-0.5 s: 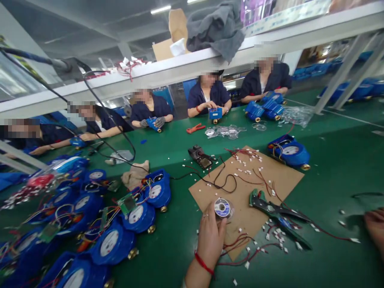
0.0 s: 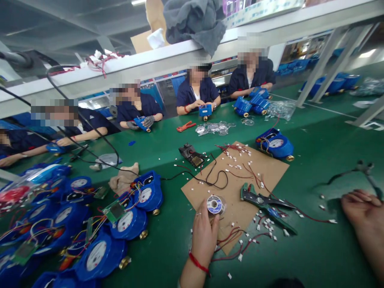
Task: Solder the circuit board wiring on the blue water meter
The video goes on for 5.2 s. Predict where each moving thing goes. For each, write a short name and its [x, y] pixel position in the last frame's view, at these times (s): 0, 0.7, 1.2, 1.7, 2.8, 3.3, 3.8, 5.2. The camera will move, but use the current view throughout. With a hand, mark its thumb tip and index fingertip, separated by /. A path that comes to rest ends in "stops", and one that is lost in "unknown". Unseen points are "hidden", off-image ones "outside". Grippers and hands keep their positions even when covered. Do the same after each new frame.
dark-handled cutting pliers: [359, 172] [308, 177] [299, 176] stops
black and green wire stripper: [265, 206] [265, 206] [259, 204] [293, 199] [313, 204] stops
bunch of red wires with white connectors: [229, 239] [229, 239] [229, 239] [216, 238] [185, 221] [177, 211] [169, 214] [192, 225]
left hand: [216, 217]/[208, 200] [216, 215]/[205, 199] [217, 255]/[218, 247] [204, 241]/[205, 241] [195, 217]/[201, 220] [180, 214]/[185, 221] [182, 212]/[185, 214] [203, 227]/[208, 225]

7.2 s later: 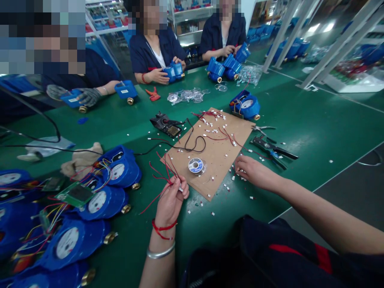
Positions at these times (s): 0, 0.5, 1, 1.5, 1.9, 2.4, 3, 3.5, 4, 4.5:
black and green wire stripper: [271, 150] [271, 150] [271, 150] [271, 150] [271, 150] [271, 150] [271, 150] [271, 150] [263, 149] [246, 152]
bunch of red wires with white connectors: [172, 181] [173, 182] [182, 185] [189, 190] [165, 182] [187, 186] [167, 182] [175, 183] [171, 184] [188, 188]
left hand: [180, 179]/[183, 181] [184, 180]/[188, 183] [195, 184]/[197, 188] [199, 190]/[201, 189] [173, 178]/[174, 182] [200, 185]/[204, 185] [175, 178]/[183, 176] [184, 180]/[189, 181] [182, 180]/[189, 176] [196, 186]/[202, 190]
right hand: [236, 171]/[237, 173] [236, 175]/[233, 176] [222, 185]/[218, 185] [215, 192]/[209, 192] [246, 175]/[250, 175] [199, 183]/[201, 187] [244, 145]/[244, 147] [219, 172]/[211, 168] [258, 144]/[258, 145] [203, 161]/[199, 158]

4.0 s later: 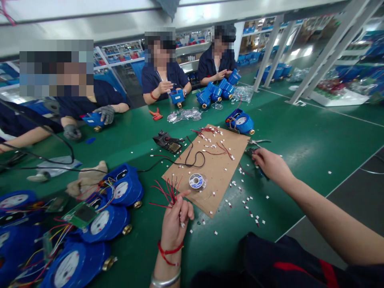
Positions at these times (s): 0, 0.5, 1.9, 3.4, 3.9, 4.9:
black and green wire stripper: [259, 162] [230, 161] stops
bunch of red wires with white connectors: [173, 201] [188, 205] [161, 205] [161, 211] [151, 205] [153, 201]
left hand: [183, 196]/[190, 192] [197, 202]/[202, 206] [167, 195]/[174, 196] [174, 197]/[177, 187] [159, 193]/[165, 192] [160, 192]/[166, 189]
right hand: [254, 158]/[255, 159] [202, 177]/[198, 174] [223, 153]/[229, 158] [195, 180]/[196, 183] [199, 136]/[199, 135] [187, 154]/[187, 156]

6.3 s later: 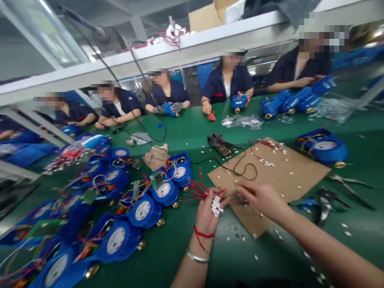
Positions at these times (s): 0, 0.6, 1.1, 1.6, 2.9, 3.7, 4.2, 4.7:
right hand: [240, 186]/[235, 185] [277, 158]/[276, 160] [246, 165]/[244, 167] [266, 148]/[267, 154] [282, 151]/[282, 155] [226, 193]/[221, 189] [225, 194]/[221, 194] [233, 185]/[231, 189]

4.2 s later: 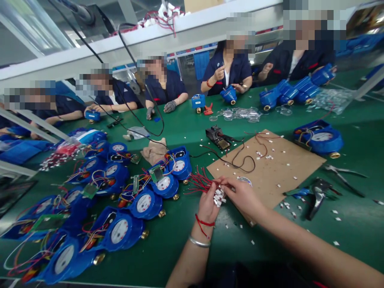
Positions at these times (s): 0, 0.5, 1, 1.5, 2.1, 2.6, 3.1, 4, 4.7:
right hand: [223, 186]/[219, 186] [231, 178]/[229, 181] [261, 157]/[262, 158] [233, 182]/[227, 183] [270, 139]/[270, 140] [241, 162]/[240, 164] unknown

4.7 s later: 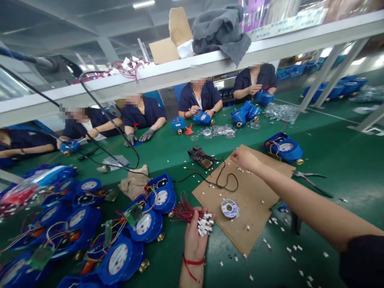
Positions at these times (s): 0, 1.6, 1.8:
right hand: [231, 162]/[233, 162] [216, 174]/[217, 170] unknown

